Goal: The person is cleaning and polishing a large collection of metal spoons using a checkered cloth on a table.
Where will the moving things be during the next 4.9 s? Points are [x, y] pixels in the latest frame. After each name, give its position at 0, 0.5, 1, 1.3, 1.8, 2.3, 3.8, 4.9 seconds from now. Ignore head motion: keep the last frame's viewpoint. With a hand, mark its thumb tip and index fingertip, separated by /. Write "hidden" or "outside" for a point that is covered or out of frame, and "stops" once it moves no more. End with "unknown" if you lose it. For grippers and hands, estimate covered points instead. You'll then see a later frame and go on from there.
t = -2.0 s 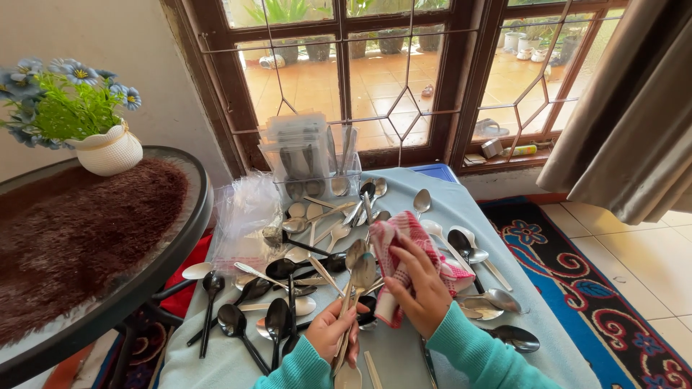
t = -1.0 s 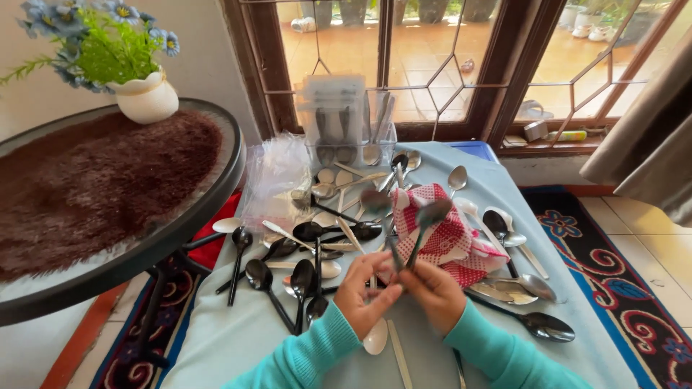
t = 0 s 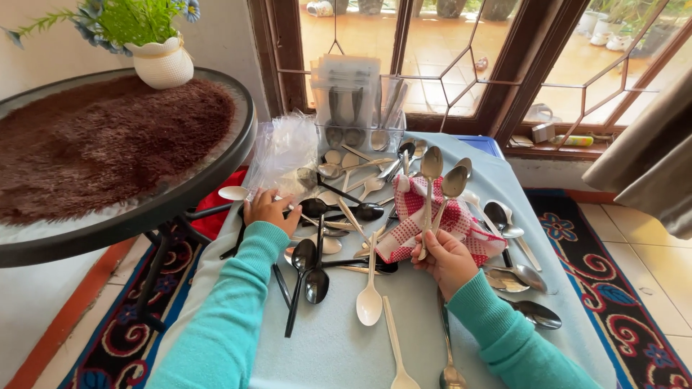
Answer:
pair of metal spoons: [435, 201] [435, 201] [432, 206] [425, 212] [391, 233] [397, 224] [390, 229] [386, 230]
clear plastic zip bag: [283, 168] [285, 167] [316, 168] [346, 193] [339, 188] [334, 187] [338, 187] [346, 190]
left hand: [300, 208]/[293, 200] [292, 195]/[277, 175] [321, 203]/[302, 169] [337, 220]/[328, 198] [329, 215]/[315, 192] [321, 217]/[309, 192] [323, 216]/[312, 189] [348, 229]/[342, 193]
right hand: [428, 231]/[417, 238] [427, 233]/[415, 238] [414, 243]/[412, 231] [414, 248]/[409, 235] [408, 263]/[396, 256] [424, 261]/[405, 246] [419, 269]/[398, 257] [405, 270]/[388, 255]

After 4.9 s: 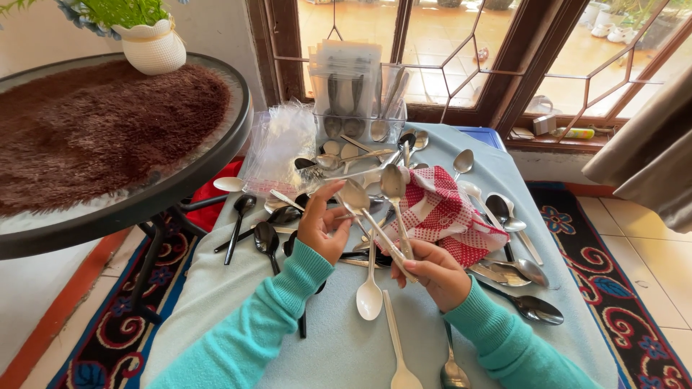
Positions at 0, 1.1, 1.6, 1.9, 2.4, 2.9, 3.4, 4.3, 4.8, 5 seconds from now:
pair of metal spoons: [387, 221] [366, 228] [373, 231] [373, 228] [374, 223] [374, 205] [370, 217] [349, 222] [377, 223] [416, 278]
clear plastic zip bag: [346, 180] [331, 179] [338, 180] [340, 183] [359, 198] [362, 194] [370, 215] [371, 224] [403, 185] [436, 244]
left hand: [348, 221]/[342, 183] [332, 210]/[324, 182] [335, 212]/[330, 183] [339, 216]/[333, 185] [355, 226]/[351, 191] [385, 264]/[397, 233] [386, 259]/[394, 223] [385, 258]/[391, 216] [328, 207]/[321, 181] [360, 236]/[366, 203]
right hand: [407, 263]/[389, 248] [407, 268]/[387, 275] [414, 269]/[390, 269] [400, 270]/[383, 268] [392, 271]/[382, 270] [403, 252]/[394, 250] [424, 237]/[411, 241] [419, 233]/[423, 213] [455, 124]/[463, 110] [484, 143]/[500, 140]

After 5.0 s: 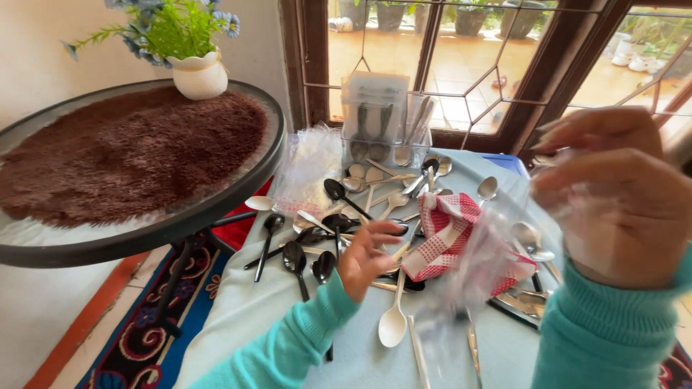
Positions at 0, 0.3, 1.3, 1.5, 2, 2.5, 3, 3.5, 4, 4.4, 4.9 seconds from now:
pair of metal spoons: [456, 308] [526, 341] [415, 221] [439, 210] [444, 233] [414, 246] [394, 238] [399, 240] [395, 255] [403, 263] [403, 265]
clear plastic zip bag: [476, 276] [538, 282] [409, 178] [425, 167] [428, 187] [394, 201] [387, 195] [391, 195] [396, 220] [394, 230] [399, 248]
left hand: [389, 261]/[395, 228] [448, 383]/[486, 352] [403, 263]/[399, 235] [405, 263]/[400, 234] [405, 269]/[407, 238] [413, 268]/[408, 244] [390, 245]/[393, 242] [394, 248]/[398, 244] [360, 230]/[360, 206] [351, 212]/[349, 208] [378, 234]/[367, 208]
right hand: [524, 178]/[543, 177] [492, 176]/[503, 171] [429, 186]/[431, 180] [450, 186]/[454, 178] [445, 185]/[451, 187] [426, 201]/[423, 196] [423, 197]/[422, 160] [428, 197]/[415, 158] [422, 222]/[407, 193] [423, 221]/[406, 197] [426, 224]/[416, 216]

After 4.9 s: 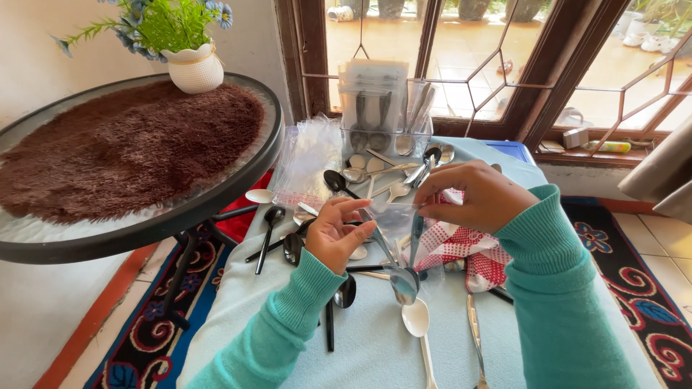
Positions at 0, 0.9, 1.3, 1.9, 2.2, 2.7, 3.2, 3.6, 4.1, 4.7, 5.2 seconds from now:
pair of metal spoons: [400, 257] [391, 259] [402, 243] [406, 233] [405, 234] [395, 239] [405, 239] [442, 132] [433, 90] [407, 125] [407, 120]
clear plastic zip bag: [396, 240] [392, 245] [402, 230] [404, 219] [404, 219] [395, 224] [401, 223] [450, 116] [439, 80] [413, 113] [414, 108]
left hand: [375, 226]/[364, 200] [365, 217]/[359, 200] [383, 233]/[377, 226] [386, 232]/[381, 217] [375, 225]/[376, 221] [378, 230]/[373, 225] [385, 234]/[383, 234] [402, 264]/[407, 256] stops
right hand: [423, 214]/[413, 207] [420, 219]/[415, 214] [426, 204]/[422, 199] [436, 187]/[434, 183] [434, 186]/[430, 186] [424, 195]/[416, 186] [420, 200]/[417, 187] [496, 106]/[502, 97] [463, 86]/[467, 82] [428, 96]/[430, 82] [412, 119]/[414, 124]

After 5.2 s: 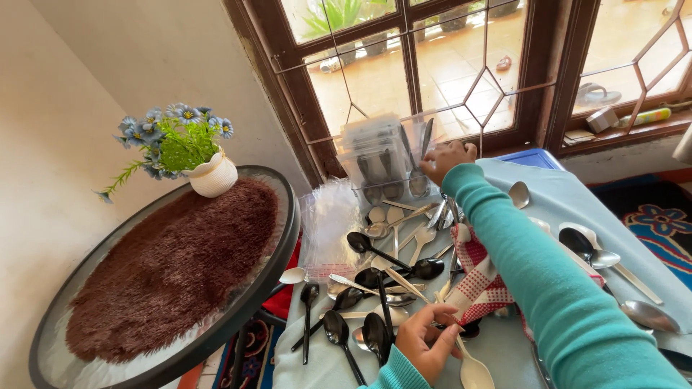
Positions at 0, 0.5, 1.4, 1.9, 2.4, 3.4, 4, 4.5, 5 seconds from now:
red and white checkered cloth: [478, 281] [478, 281] [526, 298] [524, 285] [512, 285] [553, 268] [570, 262] [583, 269] [537, 380]
left hand: [456, 326]/[457, 313] [455, 328]/[458, 314] [447, 317]/[447, 304] [446, 317]/[437, 298] [452, 300]/[440, 300] [481, 281]/[469, 281] [478, 282]/[455, 265] [476, 278]/[459, 279] [478, 279]/[458, 280]
right hand: [420, 160]/[425, 162] [403, 173]/[407, 161] [490, 250]/[474, 245] [533, 287]/[504, 263] [535, 277]/[525, 248] [550, 275]/[575, 221] [585, 253]/[625, 209] [593, 285]/[623, 256] [591, 247]/[593, 231]

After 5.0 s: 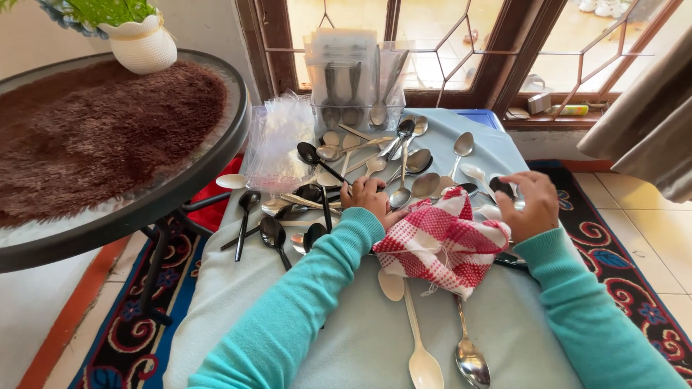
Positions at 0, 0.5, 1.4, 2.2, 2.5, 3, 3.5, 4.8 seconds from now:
metal spoon: [412, 198] [403, 180] [369, 155] [362, 142] [381, 151] [390, 171] [413, 164] [413, 133]
black plastic spoon: [502, 190] [499, 195] [516, 178] [503, 168] [492, 165] [474, 184] stops
left hand: [404, 210]/[387, 210] [400, 196]/[390, 200] [376, 170]/[375, 177] [370, 167]/[366, 161] [368, 181]/[371, 160] [386, 204]/[386, 185] [398, 182]/[400, 176] [404, 126]/[404, 123]
right hand: [499, 192]/[504, 180] [494, 201]/[500, 186] [501, 194]/[530, 155] [477, 204]/[482, 180] [473, 205]/[475, 184] [488, 196]/[491, 182] [488, 199]/[487, 185] [485, 194]/[482, 184]

